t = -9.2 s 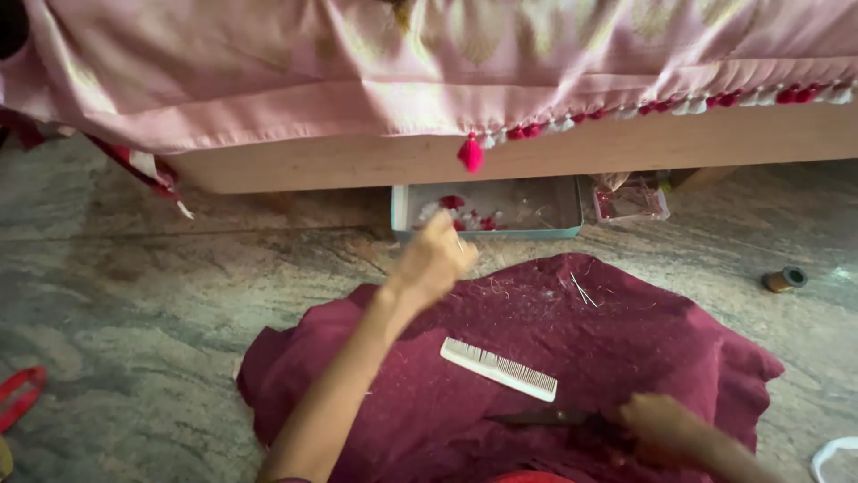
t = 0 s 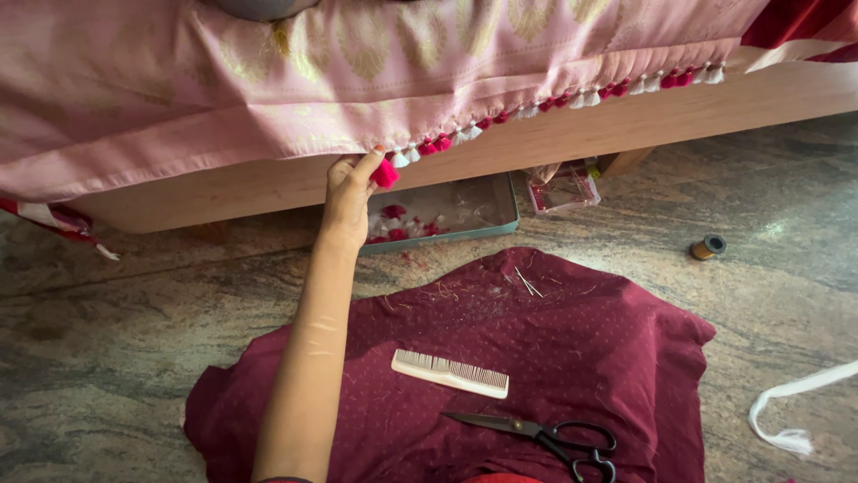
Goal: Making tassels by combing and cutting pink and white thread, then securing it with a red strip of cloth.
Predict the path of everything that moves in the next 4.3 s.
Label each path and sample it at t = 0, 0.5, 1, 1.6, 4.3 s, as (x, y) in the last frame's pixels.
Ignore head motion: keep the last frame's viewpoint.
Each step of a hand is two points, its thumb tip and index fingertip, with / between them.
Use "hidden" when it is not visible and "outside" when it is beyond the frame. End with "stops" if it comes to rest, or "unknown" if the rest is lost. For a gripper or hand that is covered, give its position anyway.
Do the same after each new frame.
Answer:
bright pink thread tassel: (385, 173) (386, 173) (392, 176) (393, 176) (392, 192)
left hand: (376, 150)/(382, 159) (377, 150)/(383, 159) (386, 152)/(391, 167) (395, 141)/(396, 167) (387, 163)/(403, 172)

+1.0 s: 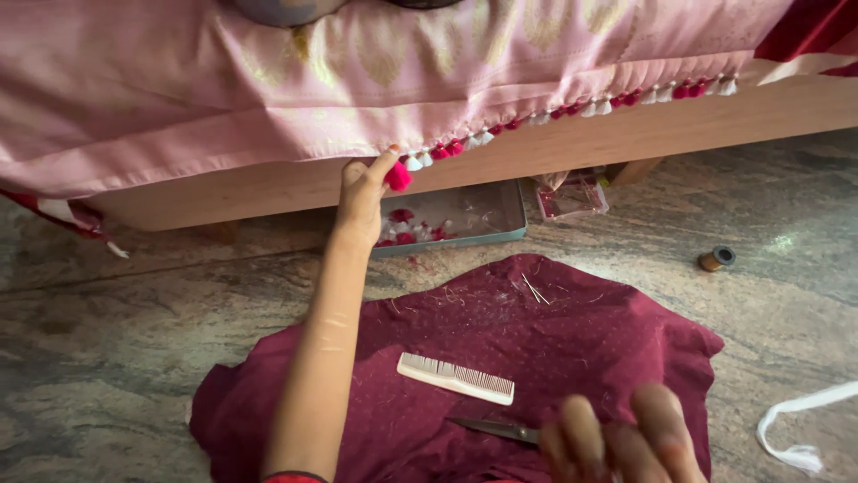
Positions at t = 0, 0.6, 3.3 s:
right hand: (644, 423)/(654, 436) (675, 429)/(667, 414) unknown

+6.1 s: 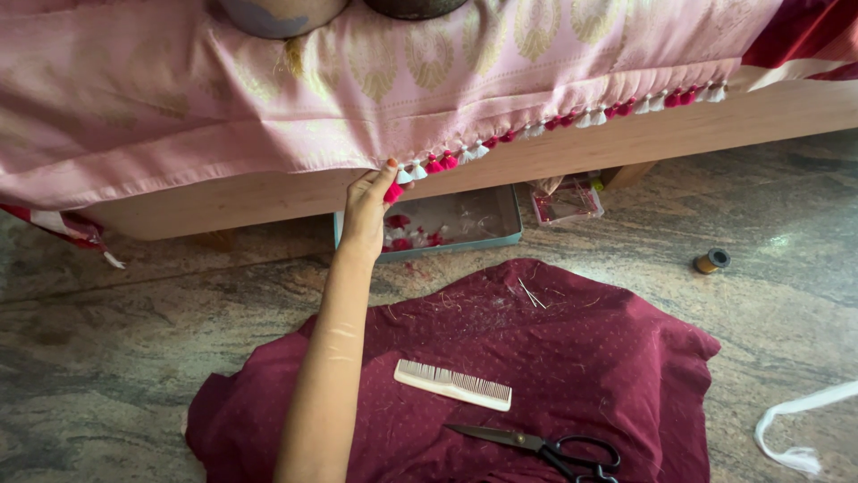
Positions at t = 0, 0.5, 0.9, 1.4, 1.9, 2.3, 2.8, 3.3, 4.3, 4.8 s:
large black-handled scissors: (534, 443) (534, 443) (534, 443) (534, 443) (534, 443) (534, 443) (534, 443) (534, 443) (531, 442) (555, 335)
cream plastic comb: (453, 385) (453, 385) (453, 385) (453, 385) (453, 385) (451, 382) (487, 160) (478, 182) (545, 392) (545, 392)
bright pink thread tassel: (393, 192) (395, 193) (396, 182) (400, 181) (397, 179) (403, 186) (412, 184) (405, 181) (397, 185) (396, 168)
left hand: (391, 163)/(406, 175) (391, 164)/(406, 176) (393, 155)/(404, 172) (392, 157)/(403, 168) (389, 155)/(401, 163) (395, 159)/(406, 161) (402, 153)/(415, 158) (405, 154)/(415, 163) (395, 158)/(408, 167) (398, 173)/(412, 178)

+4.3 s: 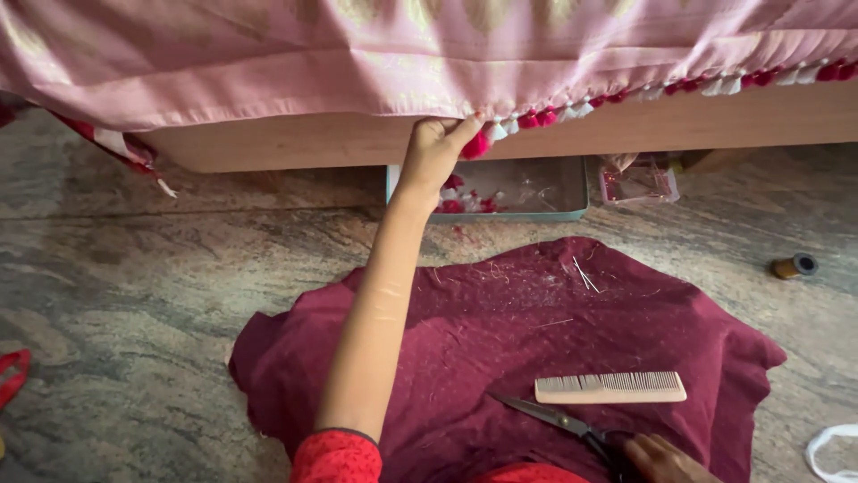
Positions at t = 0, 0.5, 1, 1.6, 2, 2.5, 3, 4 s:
large black-handled scissors: (578, 427) (651, 323) (622, 166) (571, 146) (572, 150) (574, 156) (580, 157) (542, 438)
bright pink thread tassel: (476, 145) (481, 125) (475, 126) (475, 127) (475, 127) (476, 131) (472, 110) (472, 110)
left hand: (478, 115)/(489, 127) (481, 131)/(494, 139) (477, 137)/(492, 143) (475, 146)/(486, 146) (475, 144)/(486, 145) (476, 144)/(485, 149) (468, 145)/(475, 151) (440, 109)/(431, 120)
right hand: (635, 466)/(622, 437) (677, 382)/(673, 345) (661, 240)/(681, 194) (612, 210)/(636, 177) (615, 211)/(646, 185) (612, 214)/(642, 190) (618, 223)/(642, 195) (602, 469)/(589, 462)

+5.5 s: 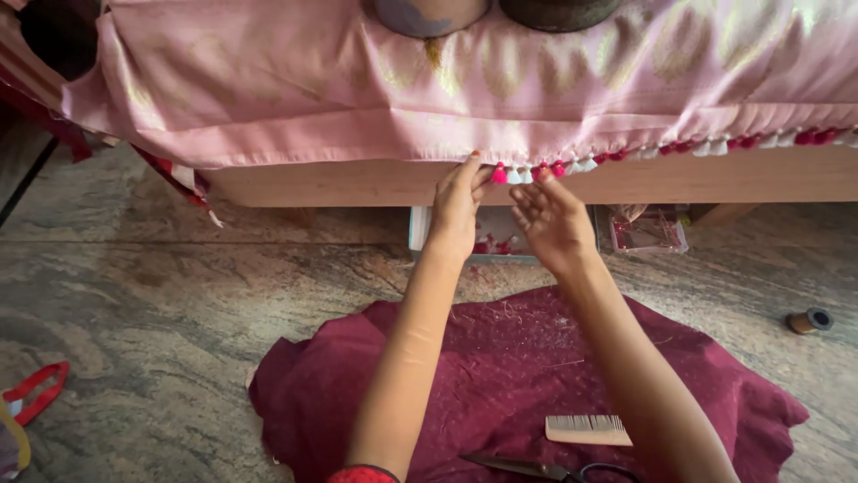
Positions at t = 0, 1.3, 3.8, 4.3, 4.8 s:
left hand: (475, 158)/(484, 152) (491, 165)/(492, 164) (484, 166)/(501, 170) stops
right hand: (542, 178)/(536, 182) (512, 188)/(519, 191) unknown

